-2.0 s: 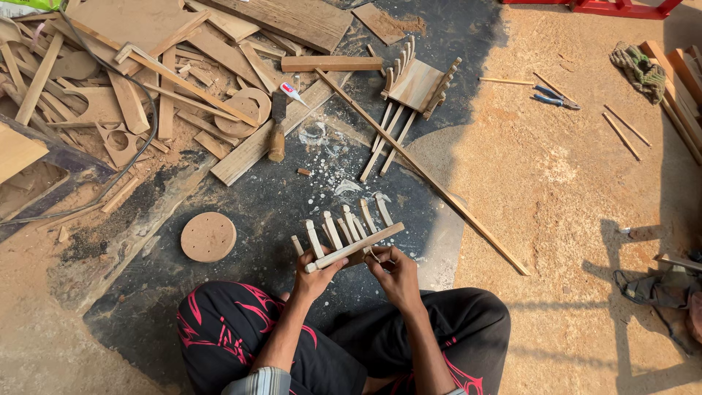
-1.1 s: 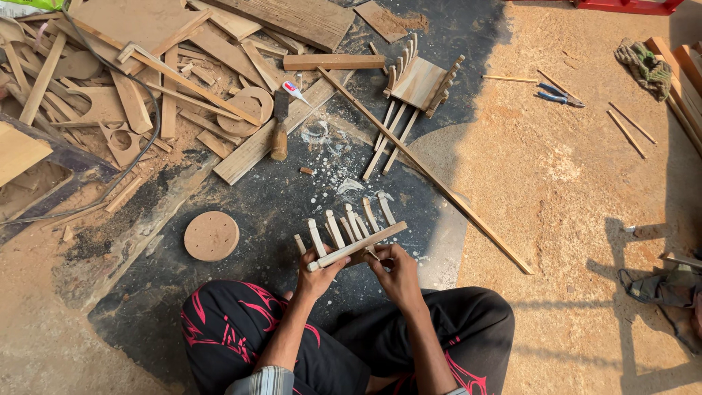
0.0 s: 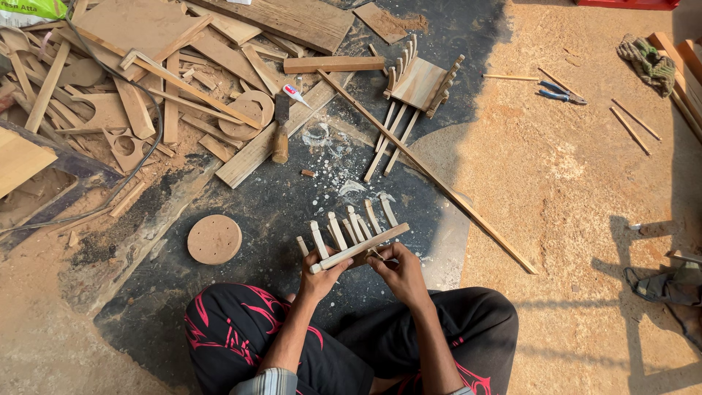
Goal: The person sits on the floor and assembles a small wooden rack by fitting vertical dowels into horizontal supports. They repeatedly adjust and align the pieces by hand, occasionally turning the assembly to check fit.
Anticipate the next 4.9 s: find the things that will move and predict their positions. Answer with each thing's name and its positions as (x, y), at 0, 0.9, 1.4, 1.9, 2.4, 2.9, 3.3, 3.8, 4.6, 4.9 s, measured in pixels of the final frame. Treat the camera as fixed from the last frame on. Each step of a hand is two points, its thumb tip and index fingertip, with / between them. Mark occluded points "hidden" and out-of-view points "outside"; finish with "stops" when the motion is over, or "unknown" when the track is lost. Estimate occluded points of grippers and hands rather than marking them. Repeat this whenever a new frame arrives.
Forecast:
small folded piece of sandpaper: (377, 253) (382, 252) (383, 257) (384, 253) (384, 251) (389, 250) (391, 251) (398, 248) (389, 254) (382, 265)
right hand: (371, 260)/(380, 262) (373, 258)/(382, 262) (375, 261)/(384, 266) (372, 256)/(382, 262) (374, 251)/(382, 258) (379, 250)/(386, 256) (381, 251)/(387, 258) (391, 246)/(395, 250) (377, 253)/(379, 254) (372, 260)/(379, 258)

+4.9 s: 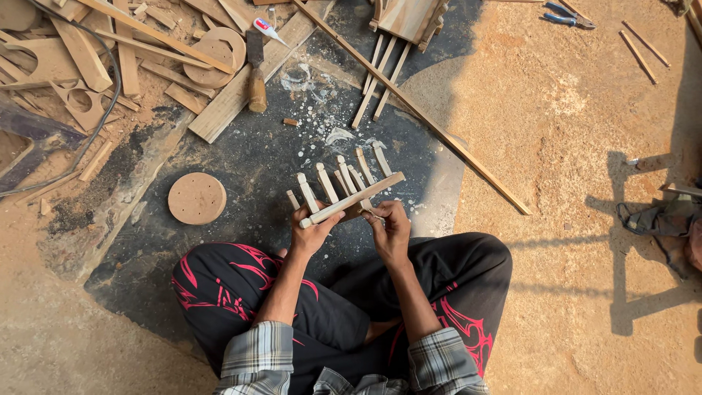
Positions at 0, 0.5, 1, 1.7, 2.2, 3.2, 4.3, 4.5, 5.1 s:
small folded piece of sandpaper: (375, 215) (382, 211) (376, 211) (398, 206) (376, 205) (382, 213) (383, 202) stops
right hand: (364, 211)/(371, 208) (371, 206)/(378, 208) (365, 209)/(382, 218) (390, 210)/(396, 212) (367, 206)/(379, 216) (370, 211)/(378, 212) (377, 199)/(379, 203) stops

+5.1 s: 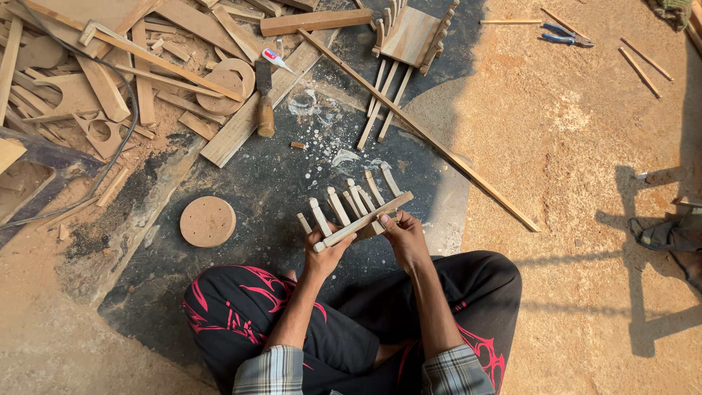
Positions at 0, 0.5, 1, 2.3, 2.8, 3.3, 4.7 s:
small slatted wooden rack with pale pegs: (356, 213) (359, 214) (360, 214) (354, 213) (340, 223) (345, 228) (336, 225)
small folded piece of sandpaper: (389, 216) (391, 214) (393, 217) (402, 215) (394, 217) (375, 228) (370, 231)
left hand: (354, 233)/(344, 230) (356, 234)/(346, 233) (357, 234)/(347, 237) (352, 236)/(341, 227) (325, 232)/(318, 219) (329, 231)/(322, 221) (344, 249)/(341, 246)
right hand: (382, 214)/(382, 220) (382, 211)/(384, 219) (386, 216)/(391, 224) (396, 208)/(396, 216) (391, 218)/(391, 209) (372, 230)/(372, 226) (363, 220)/(365, 233)

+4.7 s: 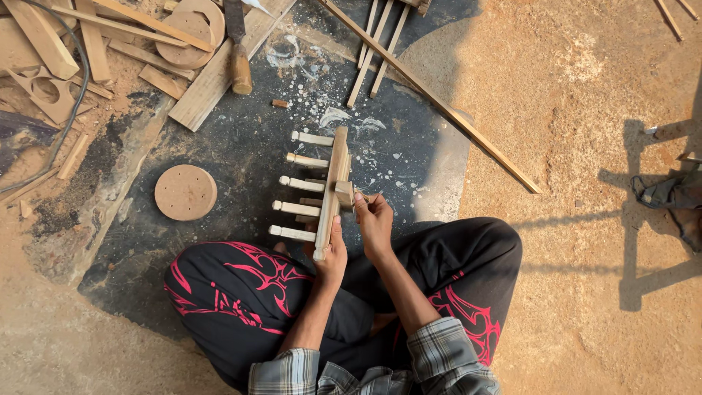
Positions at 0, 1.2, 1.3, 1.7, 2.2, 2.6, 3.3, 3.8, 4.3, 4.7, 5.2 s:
small folded piece of sandpaper: (363, 197) (360, 200) (359, 199) (355, 202) (360, 207) (372, 194) (366, 202) (355, 209) (368, 198) (356, 211) (358, 213)
left hand: (337, 218)/(333, 214) (333, 221)/(327, 219) (327, 224)/(323, 220) (305, 226)/(303, 220) (313, 223)/(312, 219) (305, 214)/(298, 204) (303, 209)/(295, 199) (302, 209)/(295, 200) (306, 210)/(300, 200) (307, 210)/(300, 201) (329, 215)/(325, 211)
right hand: (356, 187)/(358, 201) (352, 191)/(352, 202) (358, 190)/(356, 201) (351, 190)/(354, 206) (351, 200)/(356, 211) (372, 185)/(369, 185) (365, 187)/(364, 206) (352, 198)/(354, 209) (368, 192)/(363, 188) (360, 213)/(351, 199) (364, 216)/(348, 193)

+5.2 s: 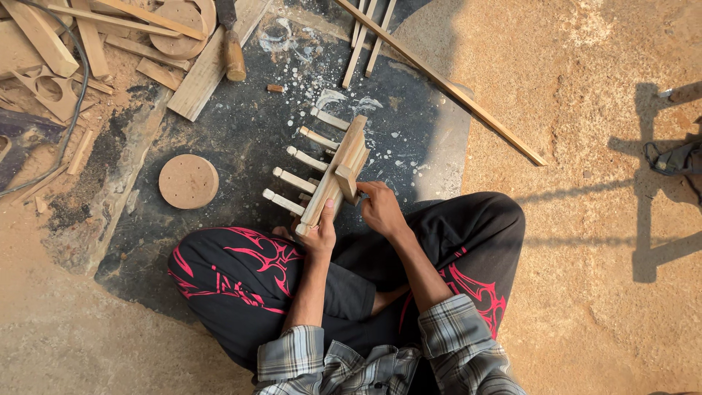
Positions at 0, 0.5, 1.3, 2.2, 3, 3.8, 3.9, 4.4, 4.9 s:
right hand: (365, 197)/(349, 175) (366, 196)/(350, 175) (370, 194)/(355, 169) (370, 193)/(355, 169) (375, 194)/(364, 177) (372, 196)/(359, 168) stops

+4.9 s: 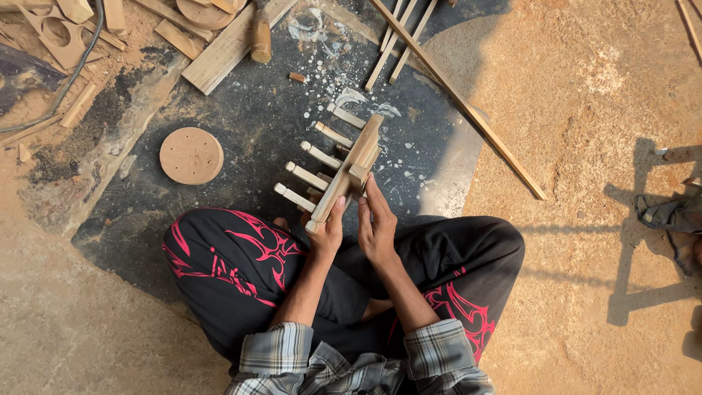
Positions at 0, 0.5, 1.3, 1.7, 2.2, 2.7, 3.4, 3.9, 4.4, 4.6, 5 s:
small slatted wooden rack with pale pegs: (338, 171) (335, 169) (338, 171) (342, 173) (353, 176) stops
small folded piece of sandpaper: (364, 188) (360, 192) hidden hidden hidden hidden (386, 185) stops
left hand: (342, 196)/(341, 193) (337, 195)/(333, 189) (345, 198)/(340, 194) (348, 198)/(344, 194) (360, 202)/(355, 198) stops
right hand: (364, 198)/(370, 175) (354, 194)/(362, 182) (353, 185)/(365, 186) (356, 183)/(371, 175) (363, 182)/(380, 162) (370, 186)/(391, 162) (382, 186)/(390, 174) (383, 182)/(390, 179) (380, 185)/(388, 174) stops

